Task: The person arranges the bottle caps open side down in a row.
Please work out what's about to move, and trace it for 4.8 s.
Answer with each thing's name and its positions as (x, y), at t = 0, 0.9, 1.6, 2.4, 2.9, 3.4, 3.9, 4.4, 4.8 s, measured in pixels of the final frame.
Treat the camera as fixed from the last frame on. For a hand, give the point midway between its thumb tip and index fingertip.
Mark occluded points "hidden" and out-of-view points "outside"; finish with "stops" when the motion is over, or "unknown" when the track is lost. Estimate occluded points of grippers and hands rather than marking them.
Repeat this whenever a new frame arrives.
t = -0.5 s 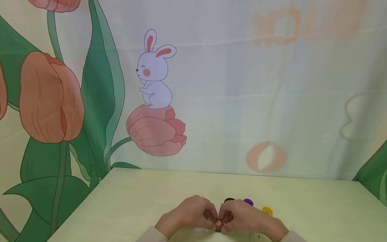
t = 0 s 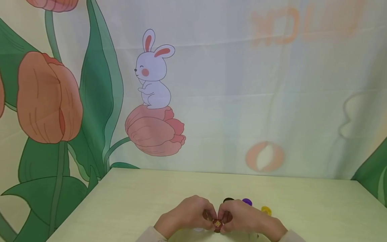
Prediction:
left hand: (212, 217) (215, 206) (221, 189) (224, 195) (224, 198) (222, 198) (221, 191) (223, 189) (223, 188)
right hand: (219, 217) (218, 204) (225, 189) (229, 195) (229, 198) (228, 198) (225, 190) stops

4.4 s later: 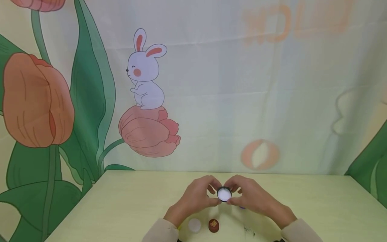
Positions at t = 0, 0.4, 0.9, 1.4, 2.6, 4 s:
large black bottle cap: (224, 194) (224, 193) (224, 192) (223, 189) stops
left hand: (218, 189) (219, 187) (217, 185) (218, 184) (218, 180) (220, 184)

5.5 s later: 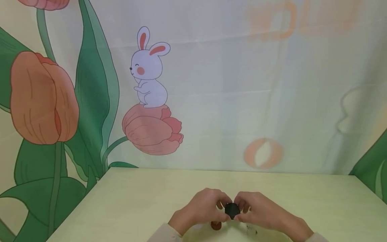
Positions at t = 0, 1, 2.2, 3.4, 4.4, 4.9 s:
large black bottle cap: (232, 210) (233, 220) (233, 222) stops
left hand: (228, 205) (227, 214) (227, 214) (227, 215) (231, 200) (236, 188)
right hand: (231, 207) (233, 215) (234, 216) (235, 217) (239, 198) (241, 188)

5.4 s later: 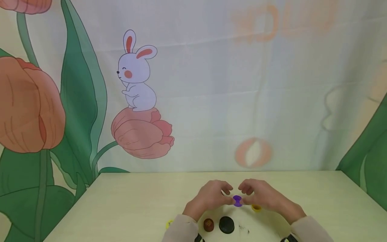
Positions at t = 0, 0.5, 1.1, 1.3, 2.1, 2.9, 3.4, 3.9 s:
purple bottle cap: (238, 201) (237, 200) (238, 202) (237, 199) (233, 188) stops
left hand: (230, 190) (231, 194) (231, 197) (231, 195) (229, 183) stops
right hand: (235, 191) (235, 195) (236, 198) (235, 196) (231, 183) stops

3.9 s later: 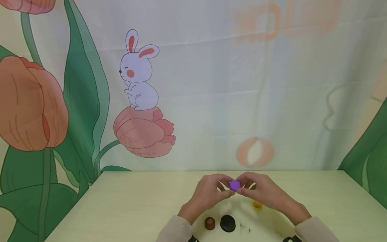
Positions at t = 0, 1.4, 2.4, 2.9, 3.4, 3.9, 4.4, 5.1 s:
purple bottle cap: (235, 185) (236, 186) (244, 211) (244, 218) (244, 221) stops
left hand: (231, 183) (231, 184) (239, 208) (237, 213) (238, 214) (239, 211) (245, 199) (251, 197)
right hand: (232, 183) (233, 183) (240, 207) (241, 214) (241, 216) (244, 208) (250, 195) (255, 197)

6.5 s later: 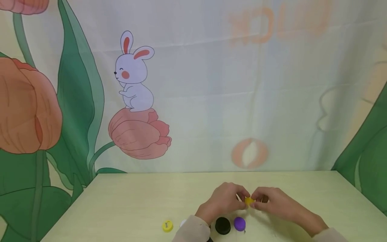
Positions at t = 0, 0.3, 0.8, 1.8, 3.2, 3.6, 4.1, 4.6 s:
golden yellow bottle cap: (249, 201) (247, 198) (247, 194) (247, 194) (247, 196) (248, 199) (253, 207) (253, 217)
left hand: (243, 196) (241, 193) (240, 191) (242, 189) (242, 192) (243, 194) (247, 202) (246, 211)
right hand: (246, 198) (244, 194) (245, 190) (245, 191) (244, 191) (244, 195) (249, 203) (250, 211)

